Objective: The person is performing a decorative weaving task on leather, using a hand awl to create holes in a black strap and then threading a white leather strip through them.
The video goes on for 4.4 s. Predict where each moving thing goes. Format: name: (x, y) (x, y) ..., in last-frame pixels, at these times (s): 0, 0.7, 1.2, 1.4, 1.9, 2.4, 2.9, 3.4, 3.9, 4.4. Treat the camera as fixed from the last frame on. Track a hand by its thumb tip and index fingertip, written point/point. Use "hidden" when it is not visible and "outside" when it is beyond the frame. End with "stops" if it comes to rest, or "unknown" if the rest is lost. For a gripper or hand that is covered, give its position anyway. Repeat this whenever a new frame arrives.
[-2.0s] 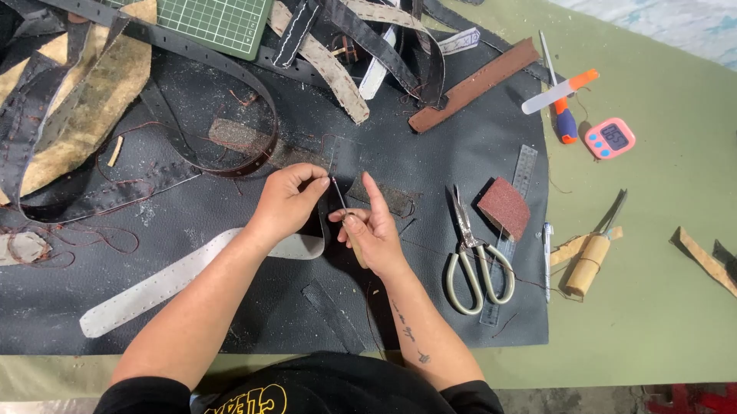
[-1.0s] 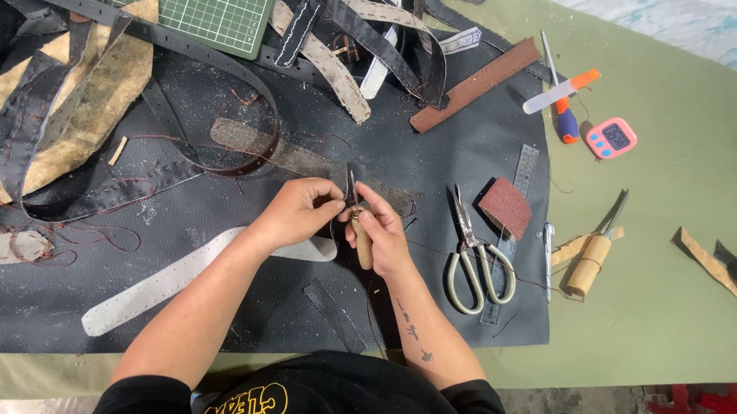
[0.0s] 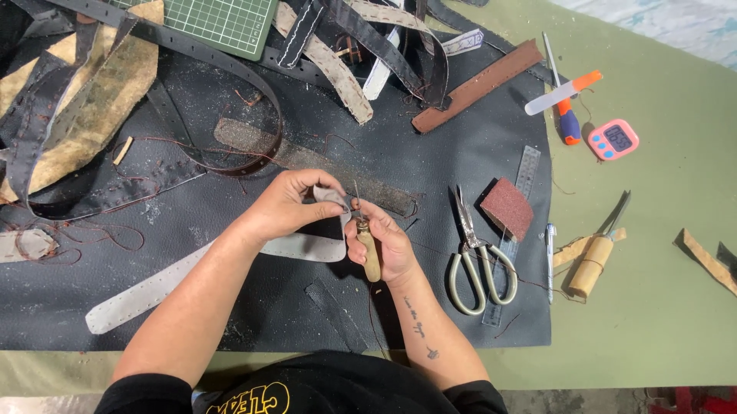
black and white leather strap: (294, 246) (283, 242) (275, 234) (264, 240) (269, 232) (297, 226) (295, 237) (302, 236) (301, 232) (315, 232)
wooden-handled awl with brass collar: (365, 239) (450, 219) (620, 321) (595, 331) (560, 275) (462, 239) (377, 207) (367, 202) (396, 204) (369, 221)
reddish-brown thread: (350, 209) (385, 174) (458, 247) (428, 227) (401, 230) (417, 214) stops
left hand: (347, 214)/(347, 196) (287, 146)/(294, 148) (270, 133)/(277, 133) (236, 120)/(238, 119) (234, 122)/(232, 122) (284, 149)/(291, 153) (329, 181)/(327, 155) (345, 197)/(341, 185) (305, 151)/(302, 158) (324, 161)/(332, 159)
right hand: (371, 222)/(353, 202) (470, 199)/(466, 176) (648, 310)/(661, 293) (587, 306)/(594, 282) (549, 255)/(571, 232) (340, 213)/(370, 165) (351, 195)/(357, 177) (342, 202)/(350, 176) (398, 174)/(397, 154) (372, 201)/(376, 179)

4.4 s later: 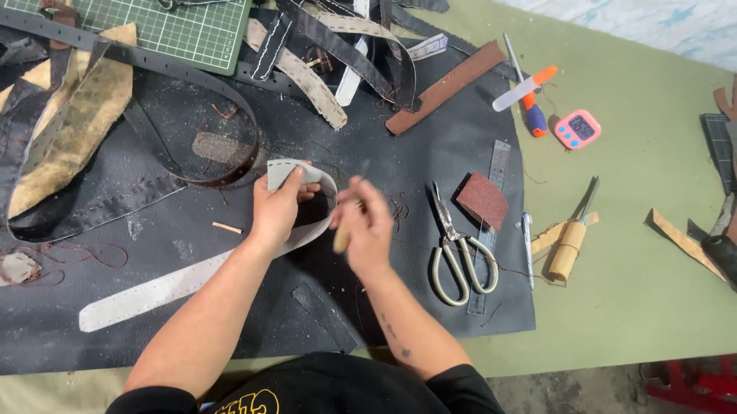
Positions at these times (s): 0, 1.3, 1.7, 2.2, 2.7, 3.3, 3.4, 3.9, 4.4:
black and white leather strap: (297, 238) (229, 264) (229, 264) (228, 265) (230, 266) (228, 267) stops
wooden-handled awl with brass collar: (348, 222) (324, 231) (325, 232) (328, 234) (335, 227) (327, 215) (324, 220) (319, 218) (322, 228)
left hand: (301, 168)/(309, 166) (302, 173)/(310, 171) (302, 172)/(307, 173) (309, 174)/(312, 173) (308, 184)/(303, 165) (312, 198)/(307, 170) (315, 203)/(302, 173) (303, 193)/(303, 189) (306, 194)/(309, 190)
right hand: (349, 203)/(351, 182) (325, 212)/(317, 190) (325, 213)/(318, 190) (331, 211)/(322, 189) (329, 211)/(329, 191) (313, 219)/(319, 191) (311, 223)/(315, 197) stops

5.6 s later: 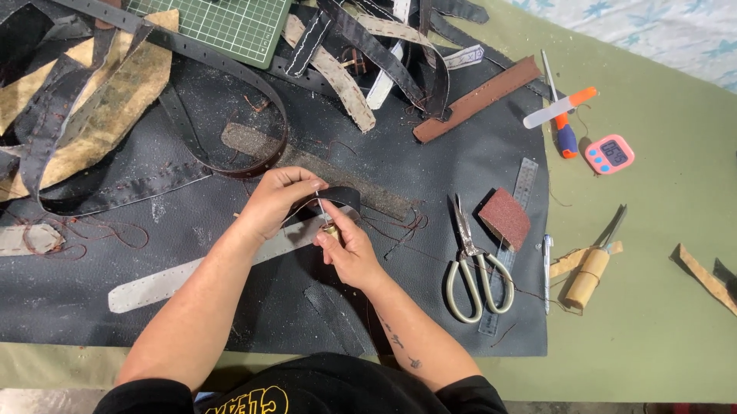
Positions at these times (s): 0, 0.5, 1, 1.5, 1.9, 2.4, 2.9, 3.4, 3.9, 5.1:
black and white leather strap: (276, 245) (275, 244) (275, 244) (274, 245) (275, 244) (275, 245) (275, 244) (283, 241) (278, 242) (233, 258)
left hand: (321, 181)/(323, 185) (325, 191)/(327, 185) (318, 177)/(323, 179) (319, 188)/(337, 173) (322, 188)/(323, 188) (317, 178)/(327, 182) (323, 195)/(329, 196) (319, 198)/(315, 195) (324, 196)/(322, 187) (326, 191)/(329, 191)

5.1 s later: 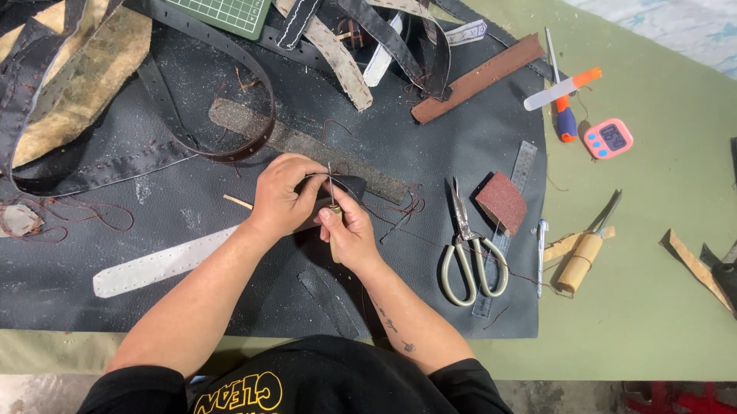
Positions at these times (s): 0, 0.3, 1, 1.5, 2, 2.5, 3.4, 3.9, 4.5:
black and white leather strap: (225, 241) (224, 243) (288, 224) (285, 223) (285, 223) (286, 223) (288, 223) (291, 222) (295, 222)
wooden-handled awl with brass collar: (334, 210) (332, 213) (330, 213) (336, 211) (336, 214) (344, 228) (333, 214) stops
left hand: (322, 172)/(325, 172) (318, 170)/(321, 173) (309, 163)/(312, 166) stops

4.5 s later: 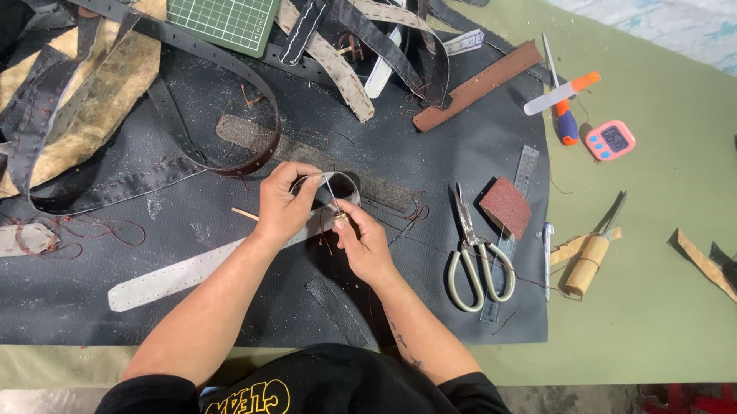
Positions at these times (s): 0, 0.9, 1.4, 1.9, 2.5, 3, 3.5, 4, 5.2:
wooden-handled awl with brass collar: (342, 220) (346, 222) (346, 222) (339, 222) (343, 223) (355, 237) (355, 234) (349, 231) (633, 345)
reddish-brown thread: (413, 213) (413, 213) (413, 213) (413, 213) (413, 213) (325, 180) (332, 184) (330, 214) (445, 246)
left hand: (315, 175)/(319, 173) (325, 183)/(326, 186) (325, 183)/(327, 184) (316, 174)/(318, 178) (317, 175)/(319, 175) (306, 164)/(307, 164) (308, 168)/(310, 169) (314, 174)/(316, 171) (313, 177)/(315, 178)
right hand: (342, 221)/(334, 201) (339, 224)/(334, 202) (339, 224)/(333, 202) (333, 224)/(329, 204) (332, 227)/(331, 203) (347, 235)/(337, 209) (351, 232)/(345, 206) (341, 239)/(338, 217) (601, 338)/(638, 314)

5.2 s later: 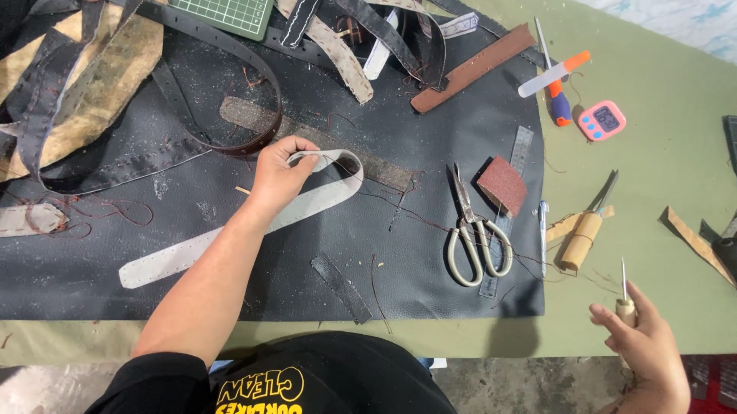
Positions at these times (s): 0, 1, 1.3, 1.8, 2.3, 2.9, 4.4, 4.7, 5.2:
black and white leather strap: (294, 210) (298, 207) (309, 203) (312, 202) (258, 224) (271, 219) (278, 147) (284, 147) (283, 143)
wooden-handled awl with brass collar: (625, 310) (400, 200) (381, 191) (383, 195) (383, 206) (395, 204) (391, 204) (381, 208) (351, 210)
left hand: (315, 157)/(317, 157) (298, 151)/(306, 149) (296, 153)/(311, 154) (308, 155)/(316, 159) (349, 176)/(355, 185) (379, 221)/(365, 192) (358, 191)/(358, 178) (335, 170)/(337, 165) (327, 173)/(336, 165)
right hand: (595, 304)/(630, 282) (378, 197)/(388, 173) (362, 193)/(377, 164) (374, 186)/(375, 171) (356, 208)/(365, 191) (381, 179)/(388, 181) (376, 186)/(384, 187) (370, 189)/(374, 174) (343, 213)/(335, 190)

